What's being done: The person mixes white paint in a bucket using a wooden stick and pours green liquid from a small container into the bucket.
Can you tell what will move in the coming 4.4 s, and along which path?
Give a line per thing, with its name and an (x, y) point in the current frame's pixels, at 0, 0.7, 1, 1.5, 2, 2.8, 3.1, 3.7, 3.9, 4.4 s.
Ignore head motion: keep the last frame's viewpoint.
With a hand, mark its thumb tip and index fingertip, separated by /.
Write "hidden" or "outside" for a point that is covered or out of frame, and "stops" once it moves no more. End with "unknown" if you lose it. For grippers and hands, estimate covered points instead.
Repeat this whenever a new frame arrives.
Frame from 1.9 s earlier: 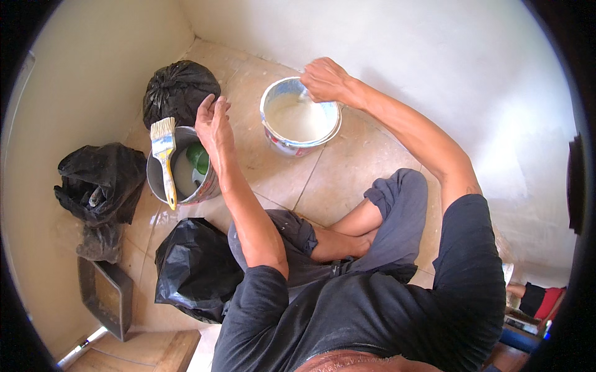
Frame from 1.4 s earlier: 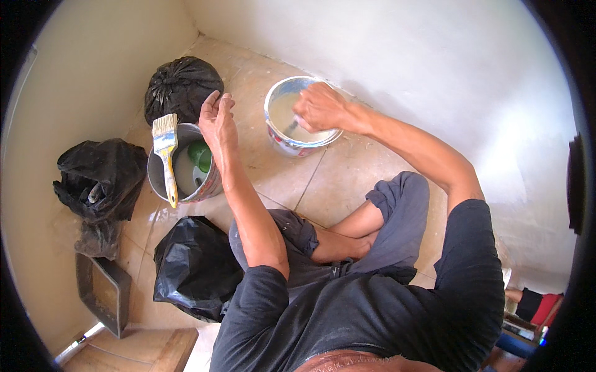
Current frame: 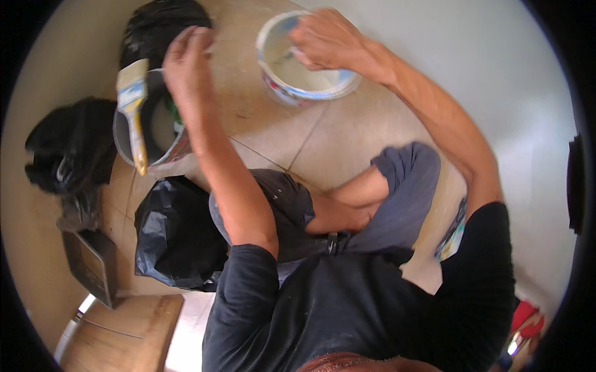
paint-covered stirring stick: (288, 56) (306, 73) (314, 81) (287, 52) (331, 62) (322, 47) (288, 67) (295, 49) (290, 73) (305, 43)
left hand: (202, 31)/(199, 28) (200, 34)/(196, 33) (200, 35)/(197, 33) (203, 35)/(197, 33) (206, 34)/(199, 32) (201, 35)/(196, 33) (198, 37)/(193, 34) (253, 38)/(249, 43) (257, 40)/(252, 43) (258, 48)/(258, 44)
right hand: (301, 50)/(309, 42) (307, 50)/(307, 37) (324, 65)/(329, 60) (303, 51)/(310, 47) (350, 44)/(351, 39) (340, 40)/(341, 34) (306, 63)/(315, 55) (314, 48)/(318, 43) (310, 67)/(314, 62) (322, 40)/(326, 36)

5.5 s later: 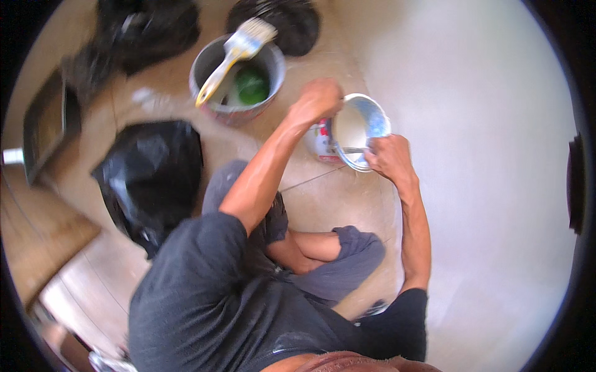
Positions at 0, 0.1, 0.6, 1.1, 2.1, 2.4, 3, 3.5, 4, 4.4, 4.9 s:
paint-covered stirring stick: (355, 151) (368, 151) (359, 119) (363, 157) (360, 119) (348, 147) (342, 127) (366, 121) (347, 127) (341, 140) (360, 118)
left hand: (339, 103)/(337, 102) (342, 106)/(340, 105) (340, 101)/(334, 99) (333, 99)/(327, 95) (334, 102)/(331, 98) stops
right hand: (370, 152)/(377, 152) (383, 151)/(389, 151) (371, 118)/(380, 118) (370, 144)/(377, 139) (370, 125)/(373, 124) (360, 150)/(368, 149) (353, 133)/(360, 134) (377, 128)/(380, 127) (367, 131)/(363, 128) (358, 143)/(356, 139) (371, 120)/(372, 119)

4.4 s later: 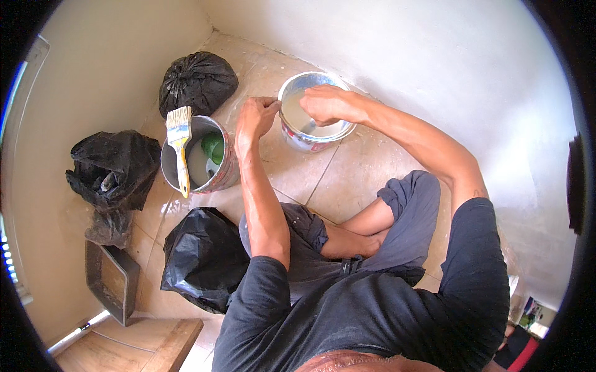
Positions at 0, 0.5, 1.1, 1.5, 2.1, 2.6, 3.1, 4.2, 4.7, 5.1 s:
paint-covered stirring stick: (310, 126) (308, 95) (329, 109) (320, 105) (304, 98) (346, 94) (327, 119) hidden (332, 117) (297, 121)
left hand: (279, 103)/(277, 101) (280, 103)/(278, 101) (279, 103)/(277, 101) (277, 106)/(276, 104) (267, 89)/(262, 82) (235, 68)/(244, 64) (222, 76)/(233, 70) (213, 84)/(224, 75) stops
right hand: (325, 115)/(321, 113) (318, 88)/(318, 86) (330, 92)/(330, 90) (302, 112)/(301, 110) (313, 87)/(316, 87) (345, 85)/(350, 82) (331, 113)/(334, 109) (310, 89)/(312, 87) (333, 99)/(335, 97) (308, 110)/(310, 109)

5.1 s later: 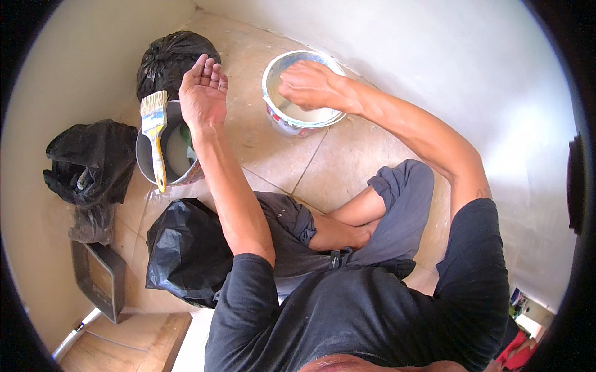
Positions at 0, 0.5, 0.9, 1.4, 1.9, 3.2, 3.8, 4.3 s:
paint-covered stirring stick: (285, 103) (298, 78) (319, 113) (285, 93) (312, 75) (315, 88) (328, 99) (307, 110)
left hand: (195, 67)/(204, 57) (200, 62)/(210, 53) (201, 65)/(212, 54) (199, 64)/(208, 55) (202, 64)/(212, 55) (202, 64)/(211, 55) (198, 61)/(203, 54) (161, 142)/(151, 152)
right hand: (297, 92)/(299, 91) (299, 67)/(303, 66) (326, 98)/(328, 96) (299, 87)/(299, 83) (323, 65)/(327, 66) (324, 74)/(325, 74) (331, 81)/(331, 82) (311, 95)/(309, 93)

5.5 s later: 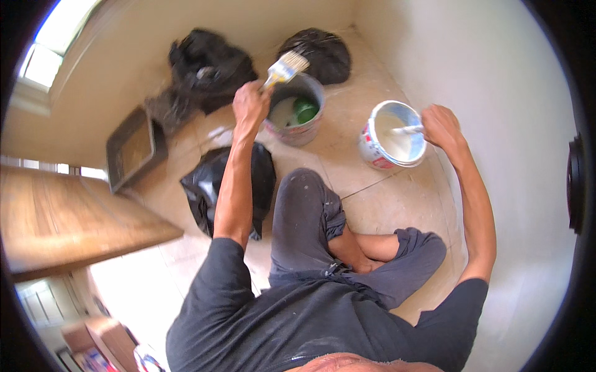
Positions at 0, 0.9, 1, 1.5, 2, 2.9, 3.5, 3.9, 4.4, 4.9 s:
yellow-handled paintbrush: (274, 79) (260, 90) (271, 81) (277, 79) stops
left hand: (273, 89)/(264, 87) (257, 103)/(251, 103) (265, 95)/(260, 94) (271, 89)/(265, 84) (273, 94)/(263, 86) (288, 109)/(284, 108) (300, 109)/(289, 107) (308, 109)/(296, 110) (307, 115)/(294, 106) (310, 120)/(297, 109)
right hand: (429, 123)/(429, 122) (430, 133)/(431, 132) (431, 134)/(432, 132) (429, 133)/(431, 133) (427, 132)/(429, 132) stops

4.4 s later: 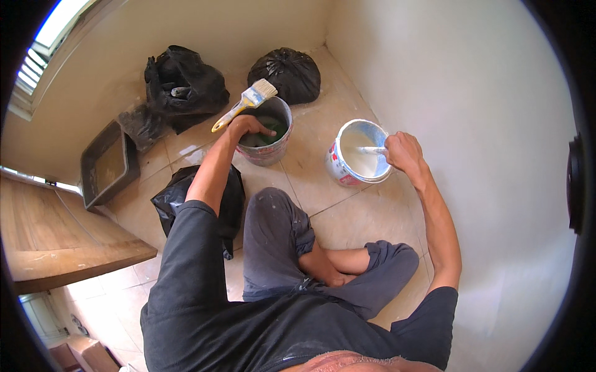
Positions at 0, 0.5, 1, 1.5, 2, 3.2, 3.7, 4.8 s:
paint-covered stirring stick: (374, 151) (372, 150) (375, 150) (376, 152) (374, 151) (371, 147) (363, 172) hidden
small green cup: (267, 131) (273, 131) (267, 133) (266, 134) (271, 127) (272, 112) (274, 116) (270, 113)
left hand: (274, 135)/(261, 126) (277, 140)/(264, 129) (282, 135)/(263, 125) (278, 131)/(272, 132) (268, 120)/(266, 122) (254, 104)/(255, 109) (252, 109)/(253, 113) (247, 109)/(251, 111)
right hand: (389, 150)/(394, 150) (388, 151)/(393, 150) (392, 151)/(396, 150) (392, 153)/(395, 152) (390, 151)/(394, 150) (383, 148)/(385, 149) (368, 160)/(370, 162) (367, 139)/(368, 139)

